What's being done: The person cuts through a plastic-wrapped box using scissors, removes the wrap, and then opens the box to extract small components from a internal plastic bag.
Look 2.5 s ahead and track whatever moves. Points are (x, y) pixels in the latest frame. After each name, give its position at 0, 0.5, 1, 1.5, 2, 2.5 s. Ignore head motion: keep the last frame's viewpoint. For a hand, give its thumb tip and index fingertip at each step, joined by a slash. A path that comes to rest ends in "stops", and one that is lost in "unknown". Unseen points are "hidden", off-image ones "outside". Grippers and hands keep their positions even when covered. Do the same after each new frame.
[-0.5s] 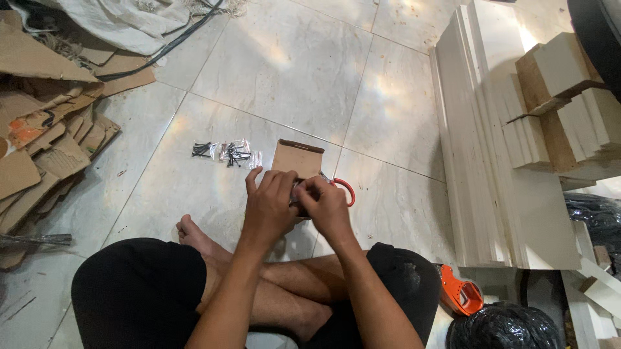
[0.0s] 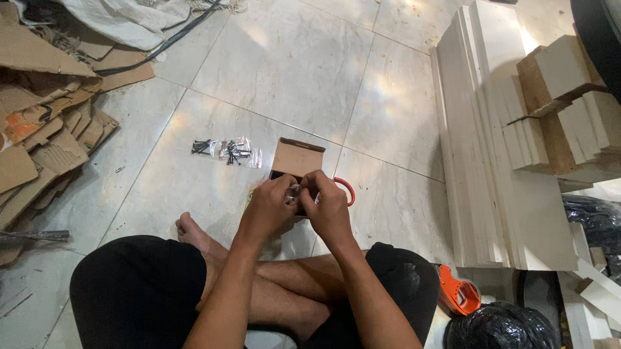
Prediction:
small clear plastic bag: (292, 195) (285, 195) (277, 188) (269, 184) (283, 189) (272, 182)
left hand: (301, 199)/(296, 185) (286, 201)/(290, 189) (292, 186)/(282, 183) (286, 181)/(276, 181) (295, 191)/(289, 187) (294, 180)/(278, 182)
right hand: (305, 192)/(304, 187) (285, 205)/(282, 198) (309, 188)/(307, 182) (293, 201)/(300, 200) (293, 185)/(293, 178) (293, 186)/(295, 180)

